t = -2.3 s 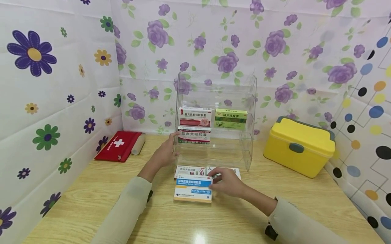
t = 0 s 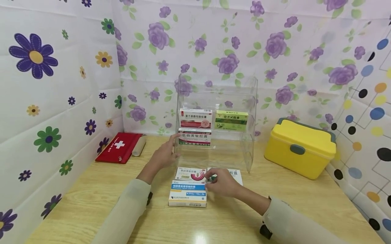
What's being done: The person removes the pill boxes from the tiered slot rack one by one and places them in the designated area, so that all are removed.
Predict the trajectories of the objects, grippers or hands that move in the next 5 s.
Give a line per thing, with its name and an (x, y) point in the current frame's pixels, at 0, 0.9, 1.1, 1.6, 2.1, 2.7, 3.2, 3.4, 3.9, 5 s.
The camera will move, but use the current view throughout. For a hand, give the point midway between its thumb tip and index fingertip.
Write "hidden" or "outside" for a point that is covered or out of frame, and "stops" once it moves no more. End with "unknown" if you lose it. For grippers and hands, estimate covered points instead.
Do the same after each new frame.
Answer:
right hand: (203, 180) (208, 157) (212, 150) (214, 143) (211, 137) (205, 134) (206, 135) (206, 135) (205, 135) (209, 132)

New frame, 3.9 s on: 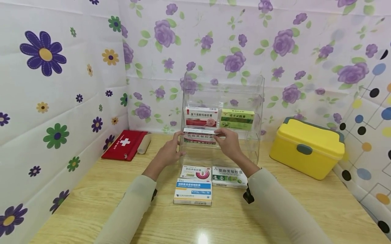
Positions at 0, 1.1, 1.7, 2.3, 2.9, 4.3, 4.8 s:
white, magenta and green pill box: (200, 136) (202, 133) (209, 132) (212, 135) (212, 140) (220, 157) (223, 163)
right hand: (211, 134) (215, 130) (221, 129) (226, 132) (226, 138) (234, 151) (237, 156)

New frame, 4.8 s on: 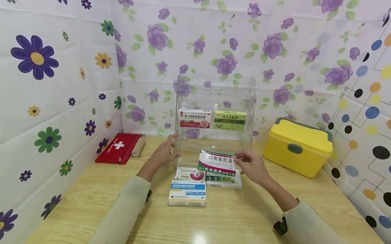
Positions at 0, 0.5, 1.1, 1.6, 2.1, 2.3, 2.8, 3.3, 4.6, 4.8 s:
white, magenta and green pill box: (217, 163) (221, 171) (227, 180) (228, 189) (230, 193) (229, 193) (226, 194) stops
right hand: (231, 156) (235, 162) (240, 171) (240, 177) (242, 180) (241, 181) (238, 183) (238, 182) (239, 180) (239, 176)

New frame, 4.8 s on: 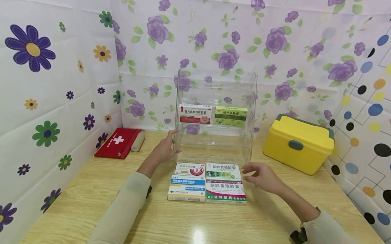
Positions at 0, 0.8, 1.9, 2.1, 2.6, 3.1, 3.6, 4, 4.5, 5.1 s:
right hand: (239, 172) (238, 150) (240, 133) (241, 129) (241, 121) (240, 112) stops

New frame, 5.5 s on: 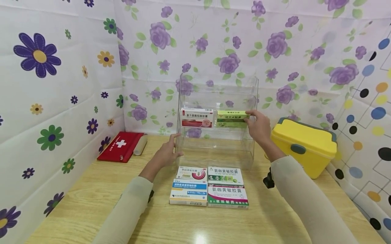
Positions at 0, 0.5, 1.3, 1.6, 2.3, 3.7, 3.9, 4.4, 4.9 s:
lime green pill box: (233, 119) (237, 116) (239, 111) (238, 112) (238, 119) (243, 153) (244, 157) (250, 167) (257, 172)
right hand: (241, 115) (246, 112) (249, 108) (249, 109) (250, 118) (255, 148) (255, 151) (260, 157) (267, 163)

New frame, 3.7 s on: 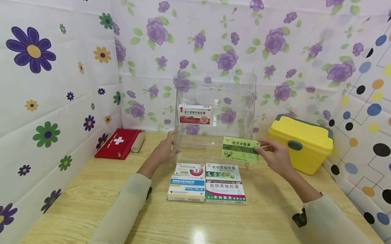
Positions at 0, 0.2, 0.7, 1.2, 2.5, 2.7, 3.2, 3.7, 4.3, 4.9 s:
lime green pill box: (241, 150) (241, 153) (248, 163) (255, 169) (257, 174) (257, 173) (255, 174) stops
right hand: (252, 145) (253, 148) (257, 154) (265, 159) (264, 165) (263, 167) (262, 169) (259, 171) (258, 165) (250, 153)

